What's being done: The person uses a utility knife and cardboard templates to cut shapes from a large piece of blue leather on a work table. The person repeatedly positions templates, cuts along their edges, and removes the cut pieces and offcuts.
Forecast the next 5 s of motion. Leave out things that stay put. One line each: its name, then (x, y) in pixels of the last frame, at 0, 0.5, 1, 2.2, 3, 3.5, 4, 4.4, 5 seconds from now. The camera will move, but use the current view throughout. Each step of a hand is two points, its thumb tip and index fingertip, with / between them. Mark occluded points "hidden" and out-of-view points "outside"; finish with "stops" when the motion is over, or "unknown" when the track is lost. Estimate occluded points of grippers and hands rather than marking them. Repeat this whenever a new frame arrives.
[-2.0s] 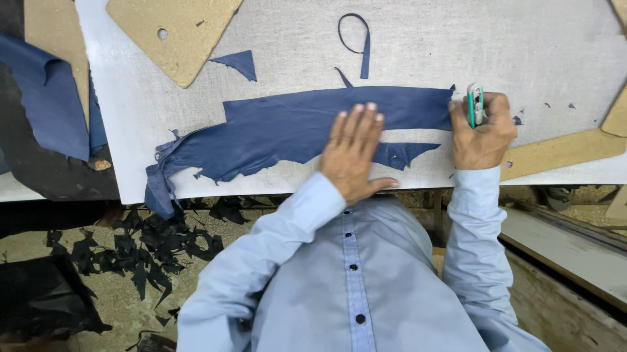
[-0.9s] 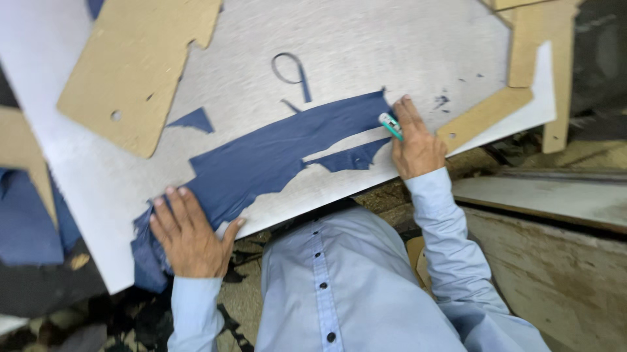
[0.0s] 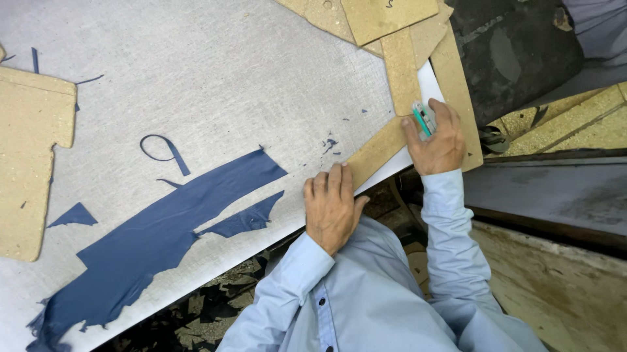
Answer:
green utility knife: (422, 119) (439, 91) (416, 141) (305, 180) hidden hidden hidden (296, 179) (279, 142)
narrow cardboard template with hole: (374, 154) (368, 159) (362, 162) (196, 202) (196, 202) (196, 202) (196, 202) (196, 202) (202, 200)
plain cardboard strip template: (402, 71) (416, 62) (421, 64) stops
looped thin blue leather strip: (167, 152) (167, 152) (167, 152) (154, 153) hidden hidden outside stops
small pointed blue leather sliver: (169, 183) (169, 183) (169, 183) (169, 183) (169, 183) (182, 179) (97, 135) (37, 140) (37, 140)
left hand: (365, 201)/(344, 164) (342, 196)/(329, 162) (331, 215)/(308, 187) (195, 171)/(162, 147) (120, 148)/(120, 141) (178, 176)/(176, 176) (101, 132)/(87, 126) (48, 184)/(16, 171) (192, 229)/(175, 207)
right hand: (408, 121)/(433, 100) (425, 103)/(451, 75) (400, 152)/(416, 141) (297, 184)/(295, 175) unknown

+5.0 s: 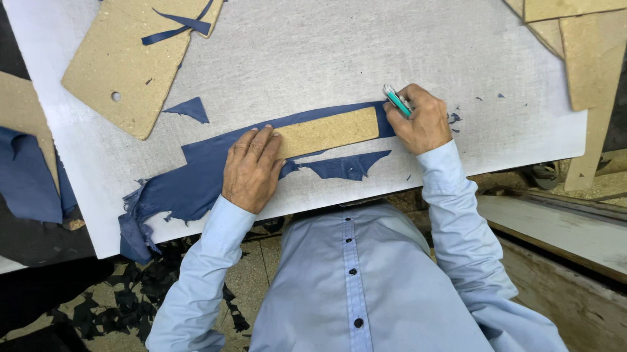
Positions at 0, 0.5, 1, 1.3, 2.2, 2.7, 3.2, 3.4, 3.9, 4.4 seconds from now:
green utility knife: (397, 102) (391, 139) (388, 140) (430, 135) (425, 135) (394, 122) (404, 185) (445, 163) (298, 113) (355, 118)
narrow cardboard template with hole: (323, 134) (329, 127) (329, 126) (329, 126) (325, 126) (325, 126) (331, 126) (335, 123) (322, 124) (321, 129)
left hand: (283, 162)/(277, 135) (284, 152)/(282, 127) (282, 151)/(283, 127) (284, 153)/(282, 126) (371, 197)/(351, 135) (379, 195)/(368, 126) (382, 193)/(371, 123) (390, 186)/(369, 123) (377, 202)/(347, 139) (374, 208)/(345, 141)
right hand: (391, 106)/(401, 104) (390, 140)/(388, 121) (387, 139)/(388, 122) (415, 125)/(417, 126) (421, 149)/(426, 130) (392, 128)/(396, 108) (404, 182)/(404, 164) (437, 164)/(449, 147) (313, 114)/(307, 105) (365, 110)/(351, 102)

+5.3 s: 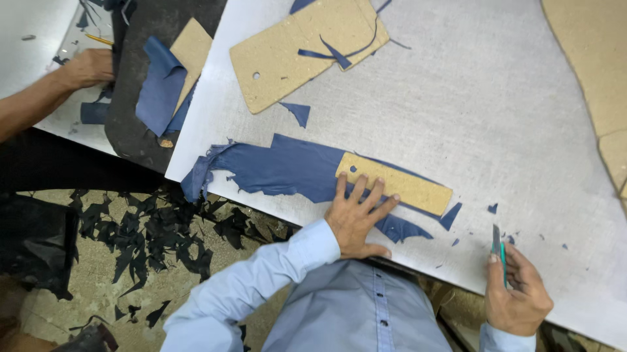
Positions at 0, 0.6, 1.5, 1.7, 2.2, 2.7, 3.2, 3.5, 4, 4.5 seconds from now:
green utility knife: (500, 251) (339, 194) (374, 245) (436, 259) (438, 243) (434, 246) (353, 200) (398, 227) (497, 254) (457, 220)
narrow cardboard template with hole: (395, 184) (406, 196) (400, 198) (396, 195) (394, 192) (390, 196) (400, 199) (405, 202) (399, 200) (401, 239)
small wedge-shaped blue leather offcut: (451, 216) (451, 216) (451, 216) (451, 216) (451, 216) (451, 216) (451, 216) (451, 216) (467, 228) (464, 225)
left hand: (384, 253)/(394, 196) (383, 187)/(416, 196) (373, 182)/(416, 188) (350, 169)/(381, 164) (335, 190)/(348, 170) (333, 195)/(345, 175) (364, 184)/(386, 181) (363, 206)/(402, 196) (351, 195)/(394, 193) (368, 246)/(382, 230)
right hand: (494, 258)/(506, 250) (338, 184)/(348, 173) (364, 250)/(385, 243) (428, 242)/(443, 238) (436, 235)/(447, 222) (433, 237)/(444, 225) (373, 217)/(368, 203) (350, 209)/(346, 195) (503, 263)/(502, 253) (440, 214)/(461, 215)

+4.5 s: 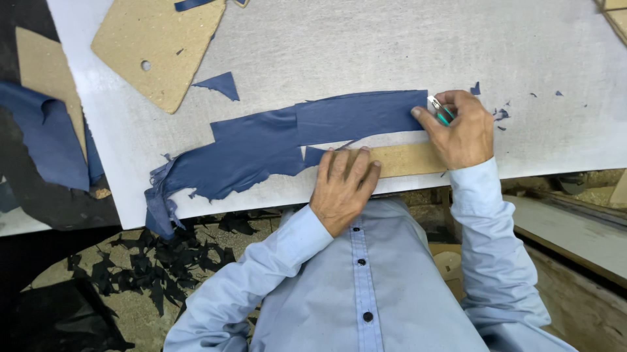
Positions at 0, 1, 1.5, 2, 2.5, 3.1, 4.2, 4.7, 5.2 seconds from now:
green utility knife: (441, 111) (423, 182) (370, 149) (404, 171) (420, 187) (279, 177) (324, 172) (342, 159) (341, 145)
narrow cardboard template with hole: (394, 160) (319, 177) (319, 177) (359, 165) (377, 165) (213, 165) (224, 151) (228, 152) (223, 153)
large ragged blue leather piece: (250, 152) (250, 152) (250, 152) (247, 153) (214, 164) (148, 189) stops
rectangular blue leather cutout: (362, 115) (353, 174) (100, 122) (107, 140) stops
left hand: (365, 183)/(371, 161) (333, 219)/(310, 168) (88, 124)/(80, 114) (319, 211)/(283, 155) (241, 191)/(188, 156) (201, 188)/(188, 175) (213, 192)/(205, 185) stops
right hand: (422, 114)/(443, 105) (404, 167)/(407, 158) (353, 142)/(358, 122) (384, 179)/(390, 141) (406, 177)/(406, 141) (280, 173)/(260, 148) (331, 168)/(318, 159) (337, 162)/(336, 136) (339, 147)/(340, 132)

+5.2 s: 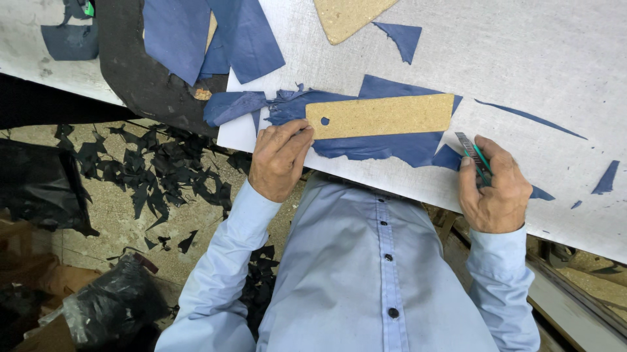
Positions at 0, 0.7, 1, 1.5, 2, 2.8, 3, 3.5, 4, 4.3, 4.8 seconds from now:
green utility knife: (474, 157) (390, 111) (427, 108) (489, 103) (454, 107) (377, 146) (360, 154) (319, 175) (469, 195) (450, 201) (431, 184)
narrow cardboard template with hole: (379, 116) (377, 116) (416, 113) (378, 119) (383, 116) (408, 118) (414, 119) (415, 119) (400, 119) (398, 124) (397, 125)
left hand: (309, 142)/(310, 130) (383, 177)/(368, 132) (408, 201)/(383, 134) (405, 208)/(387, 131) (400, 190)/(413, 108) (390, 111)/(437, 101) (397, 117)/(447, 102) (368, 125)/(434, 100) (350, 115)/(419, 97) (344, 125)/(414, 104) (347, 130)/(416, 104)
right hand: (471, 159)/(481, 143) (400, 121)/(398, 107) (341, 112)/(322, 91) (509, 105)/(497, 94) (449, 133)/(457, 115) (318, 142)/(323, 129) (319, 146)/(324, 131) (324, 195)/(325, 176) (458, 200)/(471, 188) (442, 203)/(454, 191) (420, 180)/(428, 168)

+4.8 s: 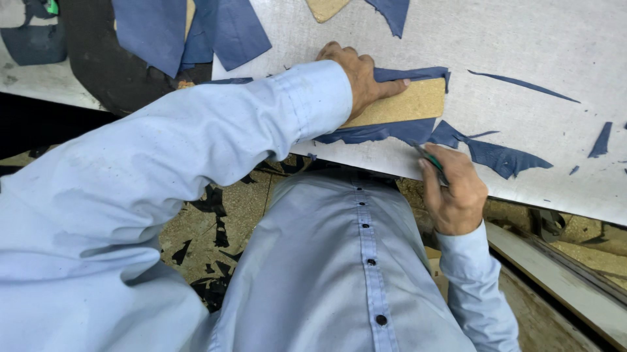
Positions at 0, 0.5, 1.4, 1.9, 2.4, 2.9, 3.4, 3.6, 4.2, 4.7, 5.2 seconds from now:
green utility knife: (431, 161) (400, 136) (515, 152) (433, 85) (516, 14) (369, 80) (370, 92) (375, 110) (444, 140) (437, 131) (410, 65)
narrow cardboard template with hole: (392, 105) (396, 103) (399, 127) (391, 153) (405, 160) stops
large ragged blue leather piece: (382, 132) (382, 132) (382, 132) (382, 132) (240, 85) (241, 88) (248, 92) (251, 94) (260, 91) (227, 93) (227, 93)
rectangular blue leather cutout: hidden hidden (371, 97) (364, 97) (428, 55) (433, 51) (435, 56) (436, 57) (435, 55) (344, 97) (347, 97)
left hand: (340, 117)/(407, 84) (346, 127)/(406, 88) (387, 155)/(399, 124) (356, 145)/(353, 119) (315, 102)/(306, 78) (349, 71)/(331, 64) (356, 68)/(333, 46) (358, 71)/(334, 44) (385, 81)/(369, 70) (306, 115)/(286, 93) (315, 101)/(293, 93)
right hand: (419, 159)/(426, 145) (336, 148)/(321, 134) (493, 134)/(511, 123) (412, 91)/(430, 71) (500, 29)/(516, 9) (367, 95)/(372, 75) (375, 112)/(373, 92) (380, 132)/(380, 113) (439, 149)/(452, 133) (430, 131)/(442, 115) (413, 83)/(416, 67)

